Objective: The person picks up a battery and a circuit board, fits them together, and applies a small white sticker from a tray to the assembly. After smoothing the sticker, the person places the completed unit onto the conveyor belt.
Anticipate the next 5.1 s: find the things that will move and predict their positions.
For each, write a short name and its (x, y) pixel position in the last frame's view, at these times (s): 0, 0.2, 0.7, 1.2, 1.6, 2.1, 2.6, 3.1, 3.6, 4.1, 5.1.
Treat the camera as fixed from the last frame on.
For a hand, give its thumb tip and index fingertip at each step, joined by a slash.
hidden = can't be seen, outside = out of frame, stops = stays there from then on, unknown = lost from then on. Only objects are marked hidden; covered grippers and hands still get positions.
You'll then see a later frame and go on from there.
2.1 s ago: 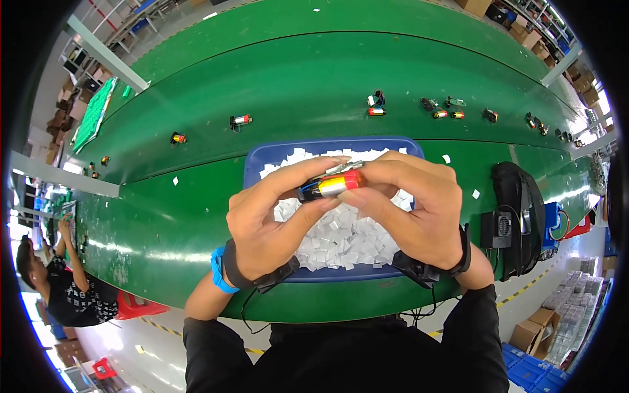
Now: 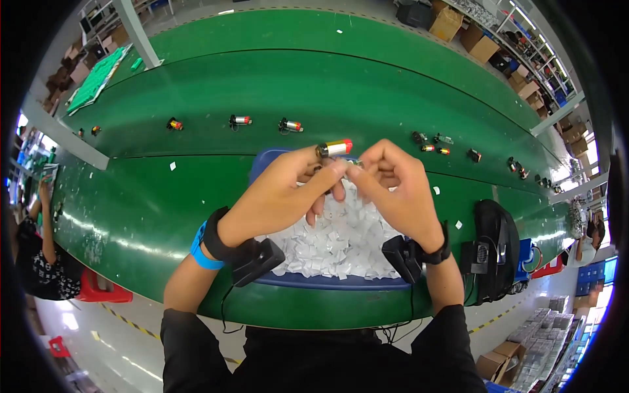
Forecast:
red-tipped battery with wired circuit board: (336, 153) (348, 160) (345, 169) (346, 169) (352, 171) (360, 177) (370, 190) (363, 203) (370, 189) (377, 187) (391, 192)
left hand: (349, 166)/(348, 166) (339, 160)/(342, 172) (334, 168)/(339, 179) (343, 193)/(349, 161) (341, 186)/(351, 163) (340, 187)/(341, 174) (350, 197)/(351, 190) (356, 182)/(360, 189) (360, 194)/(367, 175) (365, 195)/(373, 173) (384, 210)/(386, 180)
right hand: (351, 172)/(360, 173) (355, 189)/(364, 177) (361, 201)/(361, 192) (362, 184)/(371, 173) (380, 170)/(379, 154) (362, 188)/(366, 169) (363, 201)/(369, 180) (367, 215)/(370, 210) (383, 203)/(387, 194) (392, 200)/(388, 187) (403, 202)/(403, 194)

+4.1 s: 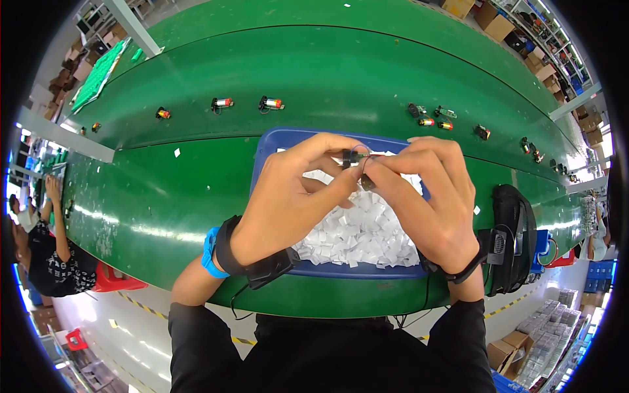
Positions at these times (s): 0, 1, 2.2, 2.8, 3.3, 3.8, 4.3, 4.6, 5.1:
red-tipped battery with wired circuit board: (362, 166) (378, 173) (421, 184) (423, 191) (396, 172) (380, 140) (360, 106) stops
red-tipped battery with wired circuit board: (422, 117) (422, 117) (422, 117) (422, 117) (422, 117) (415, 113) (397, 153) (423, 160) (411, 158)
left hand: (353, 175)/(363, 149) (375, 192)/(378, 157) (390, 196)/(400, 157) (402, 194)/(404, 179) (396, 173)/(389, 169) (343, 84)/(328, 67) (416, 169)/(415, 139) (418, 190)/(439, 169) (414, 185)/(406, 170)
right hand: (386, 181)/(378, 165) (399, 184)/(396, 174) (421, 188)/(416, 182) (413, 200)/(423, 181) (433, 150)/(434, 125) (422, 111)/(424, 106) (428, 163)/(436, 154) (447, 175)/(452, 174) (434, 183)/(442, 172)

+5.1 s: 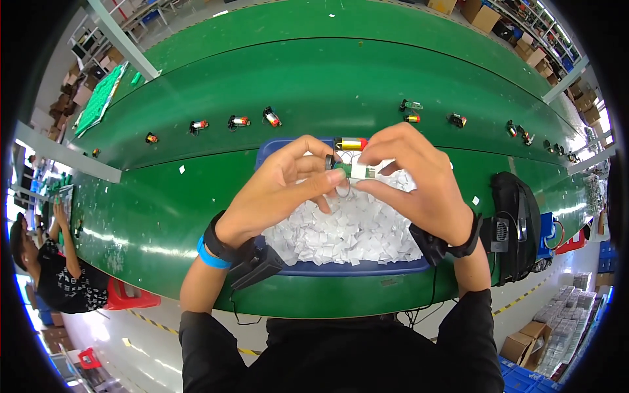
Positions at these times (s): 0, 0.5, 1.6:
red-tipped battery with wired circuit board: (350, 155) (351, 151) (364, 184)
right hand: (367, 175)/(370, 163) (363, 171)/(371, 161) (364, 194)/(366, 175)

